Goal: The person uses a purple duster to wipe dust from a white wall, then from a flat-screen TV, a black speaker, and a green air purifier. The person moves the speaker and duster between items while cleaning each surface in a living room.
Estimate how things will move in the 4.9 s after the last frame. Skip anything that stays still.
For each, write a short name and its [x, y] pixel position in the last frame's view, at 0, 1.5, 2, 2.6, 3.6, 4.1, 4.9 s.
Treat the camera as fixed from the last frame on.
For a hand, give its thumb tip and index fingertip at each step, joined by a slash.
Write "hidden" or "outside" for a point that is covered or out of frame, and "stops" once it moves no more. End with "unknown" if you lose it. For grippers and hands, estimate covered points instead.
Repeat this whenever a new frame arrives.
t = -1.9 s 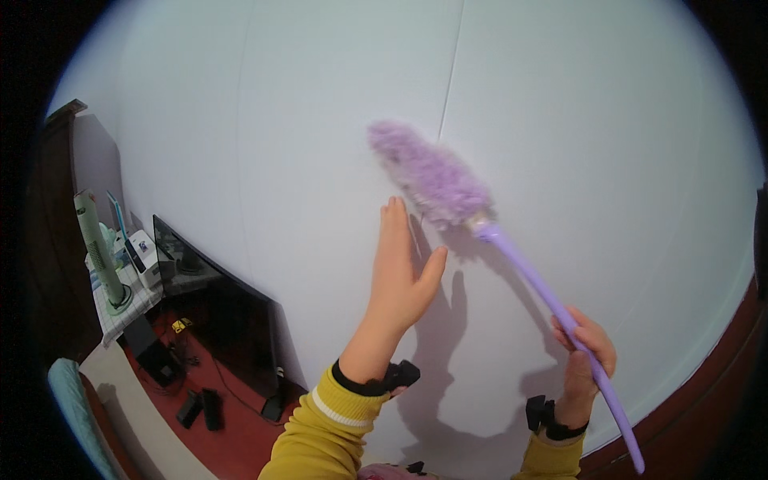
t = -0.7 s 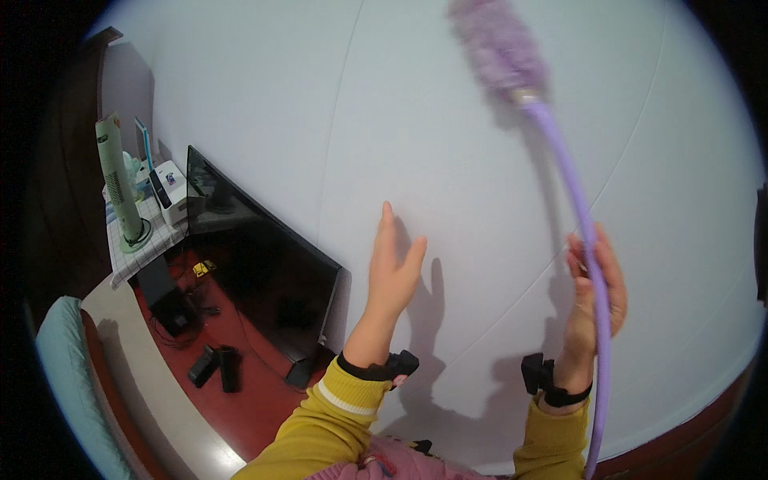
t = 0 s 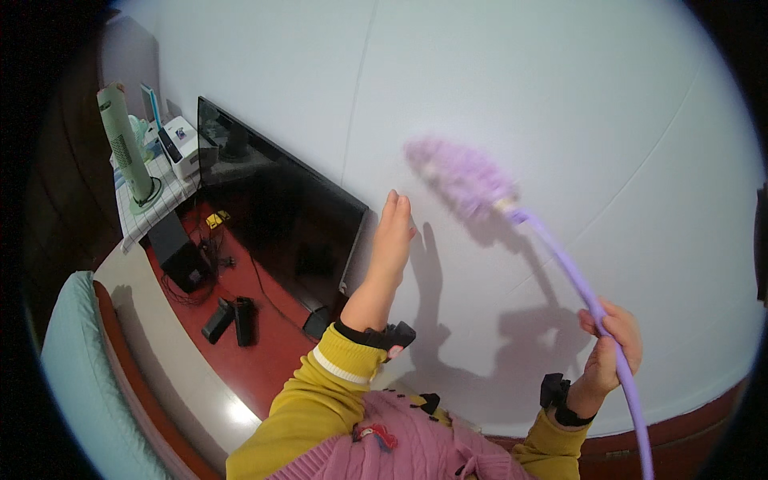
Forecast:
purple duster: [554, 250] [456, 334] [496, 377] [548, 401] [608, 447] [604, 459] [666, 444]
left hand: [401, 196]/[393, 192] [359, 310]/[369, 320] [383, 326]/[387, 333] [455, 351]/[454, 356] [525, 372]/[514, 376] [556, 380]/[547, 384] [700, 393]/[694, 407]
right hand: [603, 334]/[601, 320] [463, 346]/[461, 342] [482, 366]/[483, 365] [540, 389]/[535, 389] [608, 428]/[603, 428] [611, 444]/[606, 442] unknown

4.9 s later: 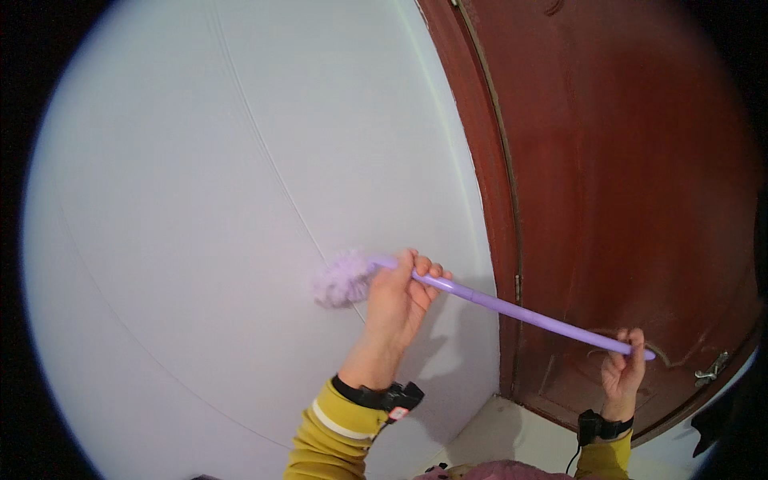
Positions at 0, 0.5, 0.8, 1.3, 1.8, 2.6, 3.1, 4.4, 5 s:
purple duster: [462, 292] [387, 262] [360, 257] [293, 214] [205, 77] [66, 176] [99, 121] [142, 220] [408, 153]
left hand: [400, 251]/[417, 257] [338, 216]/[371, 207] [304, 202]/[330, 196] [242, 159]/[250, 161] [306, 137]/[277, 124] [126, 187]/[137, 181] [104, 215]/[115, 201] [251, 260]/[259, 255] [406, 267]/[413, 273]
right hand: [643, 347]/[631, 336] [556, 404]/[545, 384] [502, 374]/[495, 355] [460, 347]/[450, 327] [340, 164]/[322, 133] [131, 200]/[123, 184] [112, 182]/[109, 184] [270, 274]/[244, 250] [404, 286]/[410, 254]

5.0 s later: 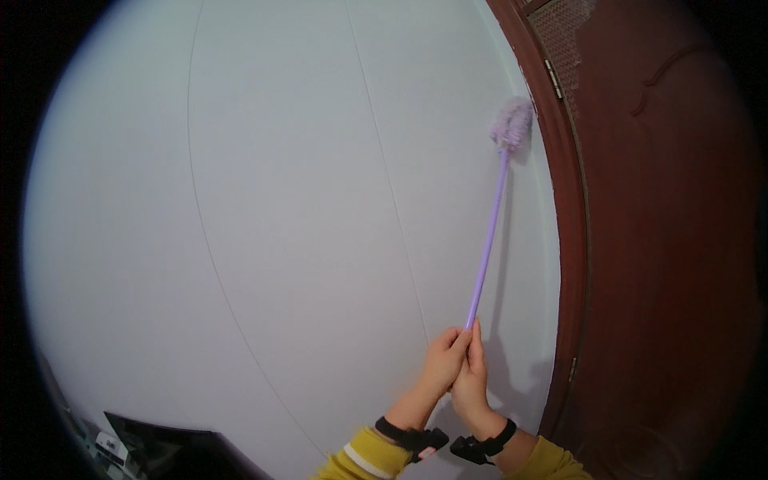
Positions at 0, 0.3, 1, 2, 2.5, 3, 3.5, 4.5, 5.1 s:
purple duster: [494, 218] [298, 311] [423, 293] [273, 474] outside outside [261, 479] outside [261, 471]
left hand: [464, 330]/[469, 338] [419, 390]/[430, 388] [440, 426]/[455, 430] outside outside outside outside outside [196, 442]/[194, 430]
right hand: [455, 348]/[472, 320] [434, 403]/[418, 378] [441, 446]/[451, 414] outside outside outside outside outside outside

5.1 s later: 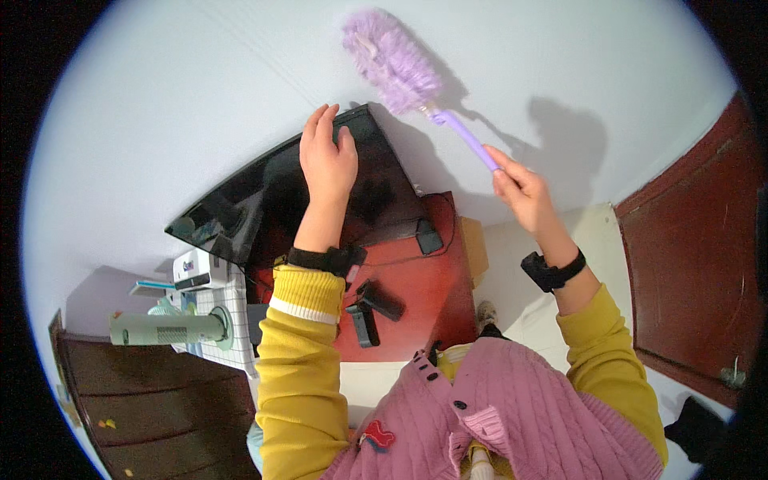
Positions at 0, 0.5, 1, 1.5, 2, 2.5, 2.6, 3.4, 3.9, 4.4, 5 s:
purple duster: [470, 140] [489, 208] [501, 245] [460, 196] [461, 211] [433, 197] [446, 178] [405, 222] [398, 171] [417, 211] [485, 244]
left hand: [342, 130]/[334, 110] [358, 127]/[349, 104] [369, 164]/[357, 140] [346, 163]/[321, 151] [363, 191]/[339, 178] [359, 219]/[344, 218] [360, 219]/[349, 218] [329, 235]/[331, 234] [294, 222]/[303, 217] [299, 219]/[311, 215] [333, 229]/[343, 229]
right hand: [495, 181]/[484, 158] [499, 235]/[495, 218] [510, 260]/[503, 245] [483, 218]/[471, 193] [481, 220]/[467, 205] [472, 219]/[458, 203] [479, 213]/[465, 195] [430, 236]/[418, 219] [414, 219]/[402, 194] [440, 229]/[425, 211] [479, 240]/[470, 231]

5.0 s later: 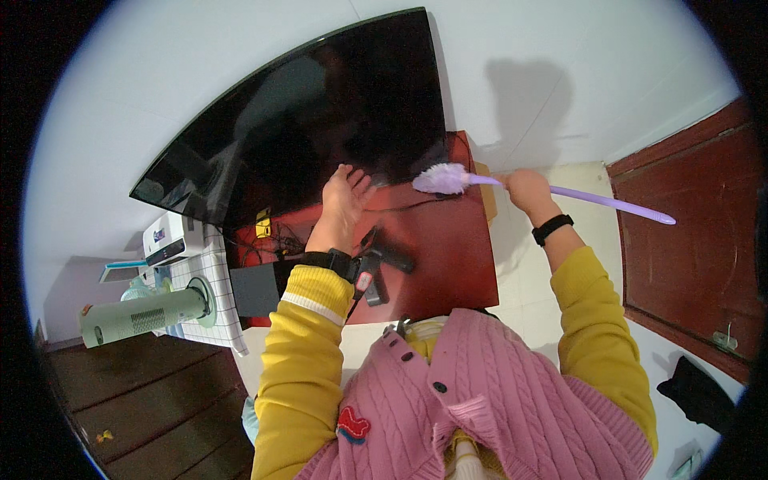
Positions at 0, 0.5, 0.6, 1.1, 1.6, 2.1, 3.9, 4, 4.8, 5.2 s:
purple duster: [510, 184] [437, 155] [420, 107] [335, 118] [231, 145] [369, 90] [137, 211] [136, 215] [208, 206] [242, 219]
left hand: [341, 164]/[349, 166] [311, 174]/[320, 175] [297, 173]/[306, 172] [233, 176]/[247, 171] [210, 178]/[225, 170] [206, 173]/[219, 162] [166, 224]/[177, 212] [165, 225]/[176, 213] [186, 221]/[200, 213] [205, 236]/[218, 229]
right hand: [504, 179]/[493, 170] [462, 164]/[449, 148] [450, 149]/[438, 127] [372, 148]/[353, 126] [260, 161]/[240, 143] [403, 124]/[398, 92] [147, 218]/[139, 209] [145, 221]/[138, 213] [217, 209]/[209, 203] [245, 220]/[236, 215]

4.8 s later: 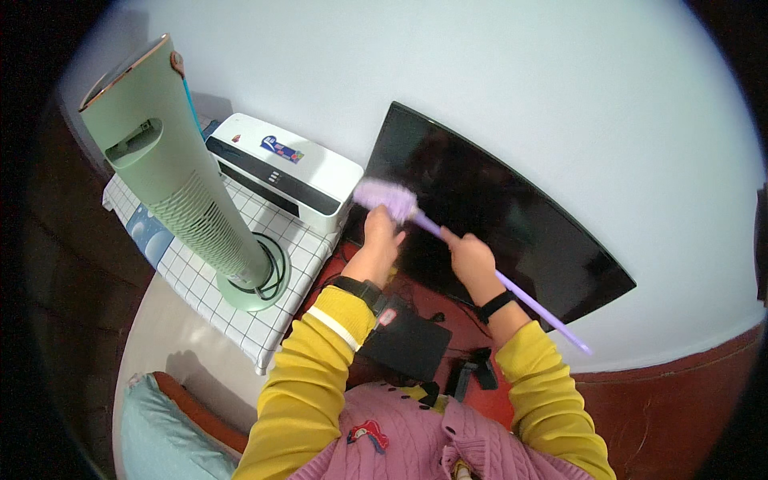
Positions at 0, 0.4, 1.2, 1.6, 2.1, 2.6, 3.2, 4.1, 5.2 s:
purple duster: [440, 232] [432, 266] [398, 267] [462, 297] [481, 314] [516, 285] [522, 291] [570, 291] [482, 224]
left hand: [382, 203]/[380, 207] [348, 224]/[353, 229] [341, 253]/[347, 255] [343, 253]/[348, 256] [395, 241]/[392, 248] [424, 251]/[426, 258] [446, 246]/[446, 252] [460, 246]/[464, 251] [412, 231]/[417, 236]
right hand: [457, 248]/[443, 230] [439, 271]/[425, 254] [404, 276]/[393, 264] [465, 301]/[456, 290] [489, 321]/[482, 308] [524, 309]/[523, 293] [533, 309]/[532, 295] [571, 315]/[574, 299] [488, 252]/[490, 227]

